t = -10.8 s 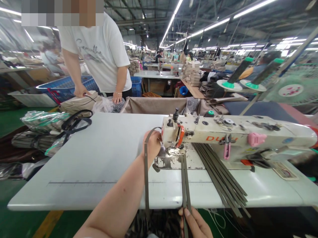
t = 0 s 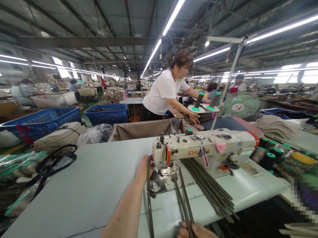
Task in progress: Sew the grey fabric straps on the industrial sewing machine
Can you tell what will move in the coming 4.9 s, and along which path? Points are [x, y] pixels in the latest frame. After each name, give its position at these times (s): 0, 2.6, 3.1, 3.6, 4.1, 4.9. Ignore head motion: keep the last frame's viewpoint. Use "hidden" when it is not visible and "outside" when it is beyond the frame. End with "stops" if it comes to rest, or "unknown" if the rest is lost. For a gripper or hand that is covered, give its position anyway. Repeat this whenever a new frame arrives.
small bunch of grey straps: hidden [179, 219] [179, 217] [180, 219] [199, 192] hidden
large bundle of grey straps: [209, 186] [209, 186] [209, 186] [209, 186] [209, 186] [195, 182]

